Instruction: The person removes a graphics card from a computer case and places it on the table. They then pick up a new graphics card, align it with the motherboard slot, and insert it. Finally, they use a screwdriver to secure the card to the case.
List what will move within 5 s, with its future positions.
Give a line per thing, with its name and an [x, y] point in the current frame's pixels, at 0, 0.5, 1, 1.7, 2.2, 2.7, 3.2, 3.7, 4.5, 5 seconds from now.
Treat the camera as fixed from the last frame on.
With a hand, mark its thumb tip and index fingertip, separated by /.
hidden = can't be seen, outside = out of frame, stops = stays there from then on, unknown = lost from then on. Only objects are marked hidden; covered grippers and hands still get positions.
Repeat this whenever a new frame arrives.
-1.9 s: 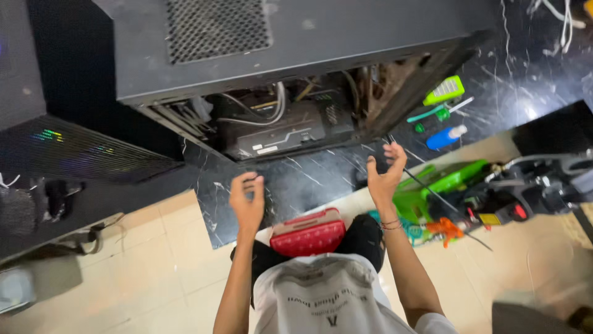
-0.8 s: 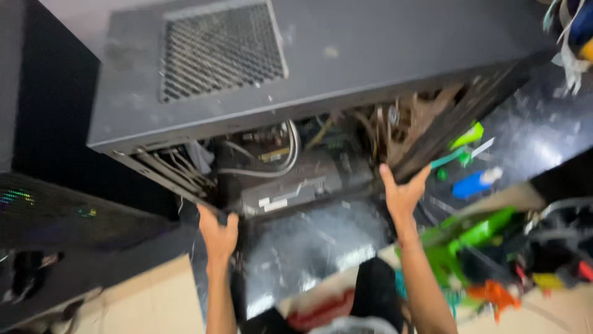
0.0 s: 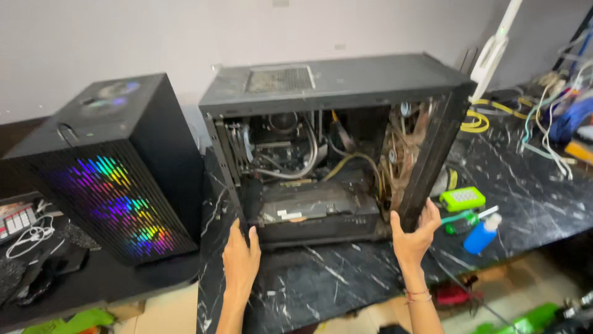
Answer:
open black computer case: [329, 153] [329, 152] [332, 158] [333, 160] [328, 158] [328, 159] [326, 179] [326, 189] [319, 204] [314, 205]
left hand: [252, 230]/[236, 220] [248, 220]/[236, 213] [250, 210]/[239, 211] [244, 211]/[240, 206] [237, 209]/[227, 202] [231, 191]/[231, 168] [232, 211]/[226, 189] [228, 226]/[222, 207] [225, 244]/[222, 237] [229, 235]/[227, 234]
right hand: [396, 213]/[429, 202] [395, 213]/[428, 202] [394, 204]/[421, 198] [398, 209]/[438, 204] [410, 208]/[425, 205] [413, 201]/[432, 182] [422, 209]/[443, 188] [419, 208]/[438, 186] [409, 219]/[423, 194] [399, 211]/[412, 192]

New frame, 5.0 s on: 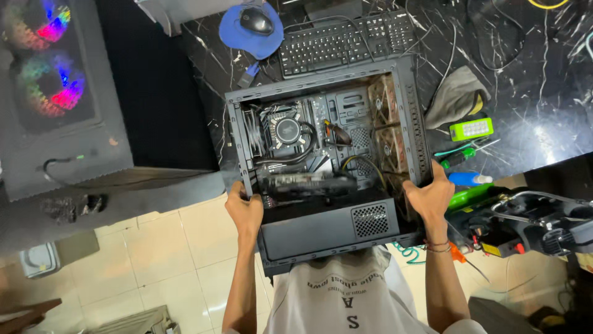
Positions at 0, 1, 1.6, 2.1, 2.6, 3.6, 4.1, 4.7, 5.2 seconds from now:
open black computer case: [329, 162] [332, 144] stops
Gigabyte dual-fan graphics card: [309, 186] [309, 186] [310, 156] [316, 160] [321, 155] [331, 161] [338, 163] [341, 157] [342, 161]
left hand: [252, 198]/[249, 197] [291, 170]/[291, 161] [294, 163]/[268, 159] [293, 162]/[272, 155] [296, 166]/[277, 158] [296, 158]/[291, 153] [296, 160]/[290, 157] [297, 152]/[293, 152] [296, 163]/[295, 150]
right hand: [409, 180]/[428, 160] [368, 153]/[368, 142] [341, 154]/[347, 154] [351, 170]/[357, 162] [360, 154]/[363, 138] [373, 171]/[379, 151] [378, 171]/[385, 151] [382, 163]/[389, 143] [385, 176]/[392, 156]

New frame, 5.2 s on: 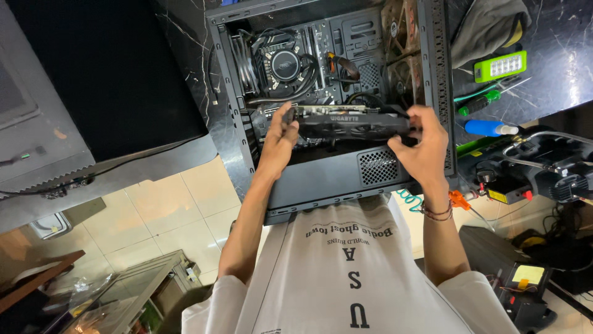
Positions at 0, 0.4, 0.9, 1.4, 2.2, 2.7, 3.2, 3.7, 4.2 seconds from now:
Gigabyte dual-fan graphics card: [347, 123] [353, 131] [357, 140] [354, 145] [357, 160] [473, 175] outside [575, 143] [544, 122]
left hand: [293, 125]/[290, 108] [290, 141]/[293, 128] [302, 148]/[293, 151] [308, 169]/[286, 128] [309, 141]/[295, 127] [455, 144]/[491, 111] outside [580, 109]/outside [553, 101]/[580, 86]
right hand: [398, 138]/[407, 114] [401, 137]/[414, 127] [405, 141]/[419, 141] [424, 157]/[431, 142] [397, 199]/[415, 184] [457, 220]/[486, 200] [547, 222]/[556, 203] [542, 181]/[548, 177] [513, 151]/[505, 148]

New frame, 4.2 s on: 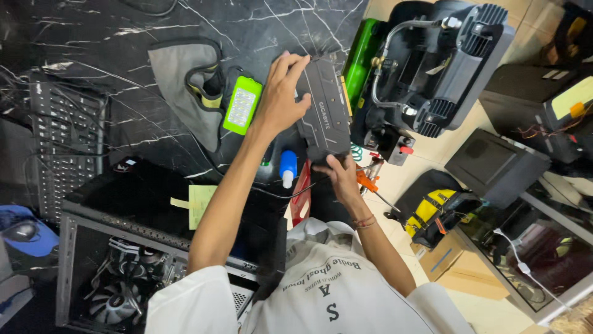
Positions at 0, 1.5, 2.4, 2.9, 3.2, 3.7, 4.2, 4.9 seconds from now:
Gigabyte dual-fan graphics card: [324, 109] [270, 150] stops
left hand: [306, 92]/[309, 58] outside outside outside outside outside stops
right hand: [329, 156]/[331, 141] [208, 325]/[205, 325] outside outside outside outside stops

